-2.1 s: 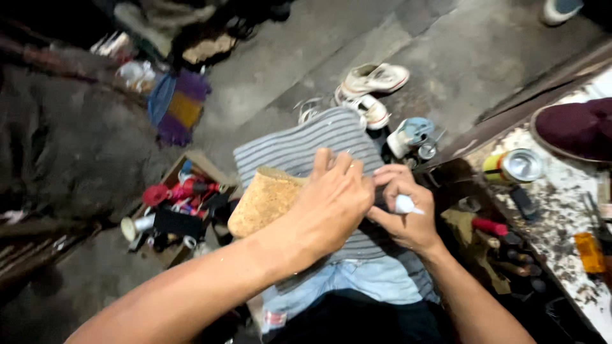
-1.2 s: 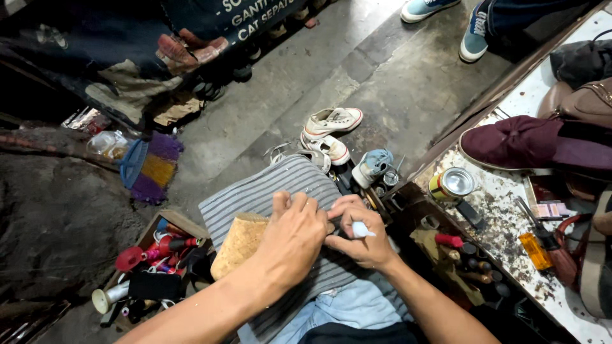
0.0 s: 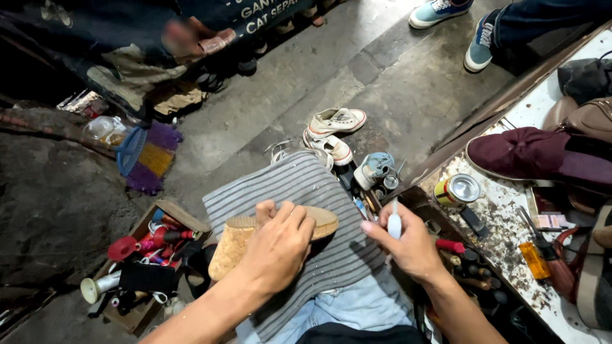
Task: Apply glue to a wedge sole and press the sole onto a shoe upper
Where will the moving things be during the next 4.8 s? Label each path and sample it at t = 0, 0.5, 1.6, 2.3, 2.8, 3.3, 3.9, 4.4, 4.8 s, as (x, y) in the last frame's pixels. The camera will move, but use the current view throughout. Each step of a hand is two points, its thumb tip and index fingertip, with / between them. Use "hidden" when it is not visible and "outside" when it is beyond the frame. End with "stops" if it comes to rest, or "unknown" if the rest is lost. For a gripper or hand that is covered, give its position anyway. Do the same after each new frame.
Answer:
white glue bottle: (394, 224) (379, 232) (353, 253) (362, 255) (360, 255) (360, 257) (368, 255) (367, 255) (388, 245)
left hand: (299, 235)/(303, 238) (304, 243)/(301, 233) (299, 246)/(296, 226) (296, 250)/(290, 227) (296, 252)/(289, 229) (296, 252)/(289, 229) (293, 252)/(286, 228) (289, 251)/(285, 227) (305, 248)/(303, 224)
right hand: (364, 228)/(385, 234) (376, 246)/(370, 223) (347, 256)/(352, 243) (355, 253)/(361, 244) (352, 256)/(357, 245) (350, 257)/(356, 247) (359, 254)/(363, 245) (359, 253)/(364, 245) (381, 248)/(383, 236)

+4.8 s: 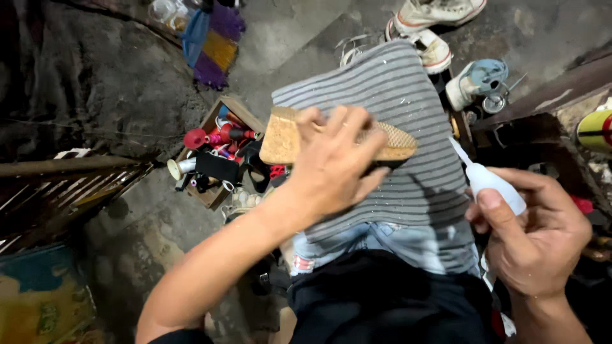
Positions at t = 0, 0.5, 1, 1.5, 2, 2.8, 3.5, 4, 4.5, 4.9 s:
cork wedge shoe: (335, 141) (341, 149) (339, 154) (339, 155) (336, 158) (405, 184) (413, 187) (413, 185) (410, 184) (392, 183)
white glue bottle: (492, 187) (489, 224) (466, 226) (473, 230) (493, 226) (546, 292) (573, 301) (570, 298) (569, 276) (569, 259)
left hand: (374, 171)/(378, 143) (383, 152)/(396, 160) (387, 163)/(394, 170) (387, 173)/(392, 170) (373, 181)/(381, 171) (393, 202)/(418, 196) (382, 201)/(405, 194) (384, 201)/(404, 196) (383, 199)/(403, 194) (368, 205)/(386, 195)
right hand: (481, 190)/(488, 174) (474, 217)/(486, 203) (448, 219)/(464, 207) (454, 221)/(471, 211) (474, 222)/(490, 210) (514, 282)/(548, 257) (547, 307)/(560, 266) (536, 305)/(549, 262) unknown

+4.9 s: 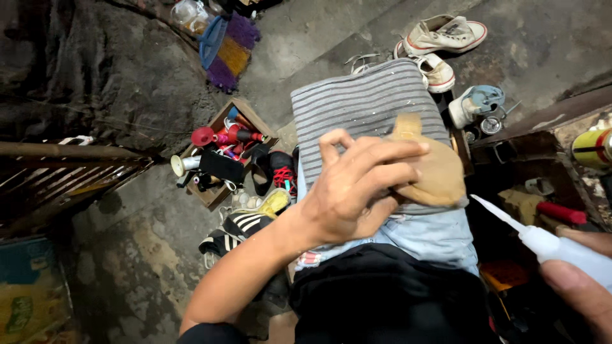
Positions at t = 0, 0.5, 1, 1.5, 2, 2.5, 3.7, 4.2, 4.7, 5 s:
cork wedge shoe: (421, 166) (409, 167) (419, 172) (413, 171) (411, 170) (408, 168) (395, 167) (387, 165) stops
white glue bottle: (569, 256) (559, 252) (545, 264) (541, 261) (534, 256) (533, 236) (479, 175) (465, 173) (483, 190) (484, 206)
left hand: (395, 187)/(416, 176) (368, 181)/(412, 175) (379, 183)/(423, 188) (371, 183)/(415, 190) (368, 181)/(410, 190) (365, 175)/(401, 188) (368, 188)/(372, 187) (395, 201)/(382, 158) (369, 187)/(361, 168) (375, 195)/(368, 175)
right hand: (549, 271)/(556, 238) (553, 273)/(539, 235) (516, 271)/(521, 235) (517, 266)/(522, 231) (506, 263)/(514, 229) (510, 245)/(523, 216) (407, 185)/(456, 188) (398, 180)/(443, 187) (474, 203)/(466, 177) (465, 218)/(474, 183)

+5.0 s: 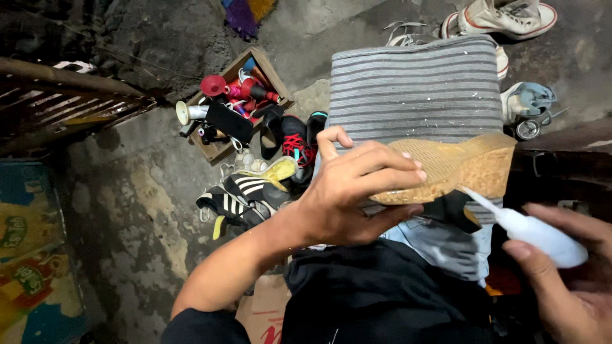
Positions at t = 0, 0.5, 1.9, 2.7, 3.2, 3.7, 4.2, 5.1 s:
white glue bottle: (538, 236) (528, 248) (530, 220) (527, 212) (531, 206) (523, 205) (553, 195) (556, 185)
left hand: (423, 206)/(422, 182) (425, 208)/(425, 187) (410, 204)/(407, 181) (404, 203)/(403, 180) (401, 201)/(396, 178) (401, 200)/(396, 176) (400, 197)/(394, 174) (406, 208)/(402, 178)
right hand: (510, 244)/(532, 207) (501, 246)/(526, 222) (511, 219)/(521, 201) (511, 201)/(529, 188) (511, 194)/(529, 182) (510, 194)/(529, 182) (534, 182)/(555, 172) (578, 185)/(566, 176)

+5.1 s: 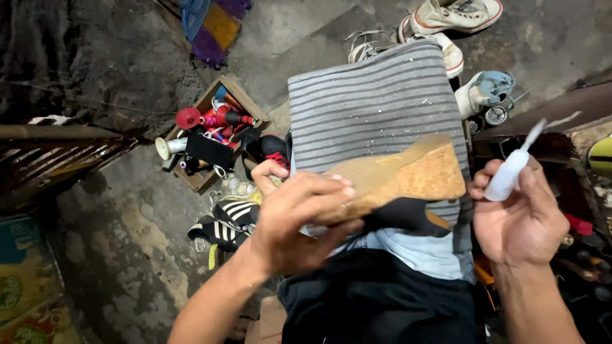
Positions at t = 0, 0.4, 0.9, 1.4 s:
cork wedge shoe: (397, 183) (435, 184) (430, 184) (397, 185)
white glue bottle: (507, 175) (511, 186) (534, 192) (524, 211)
left hand: (361, 222)/(350, 196) (462, 230)/(457, 209) (396, 224)/(393, 202) (464, 242)/(432, 151)
right hand: (525, 173)/(515, 165) (473, 190)/(493, 189) (481, 204)/(512, 192) (449, 207)/(501, 210)

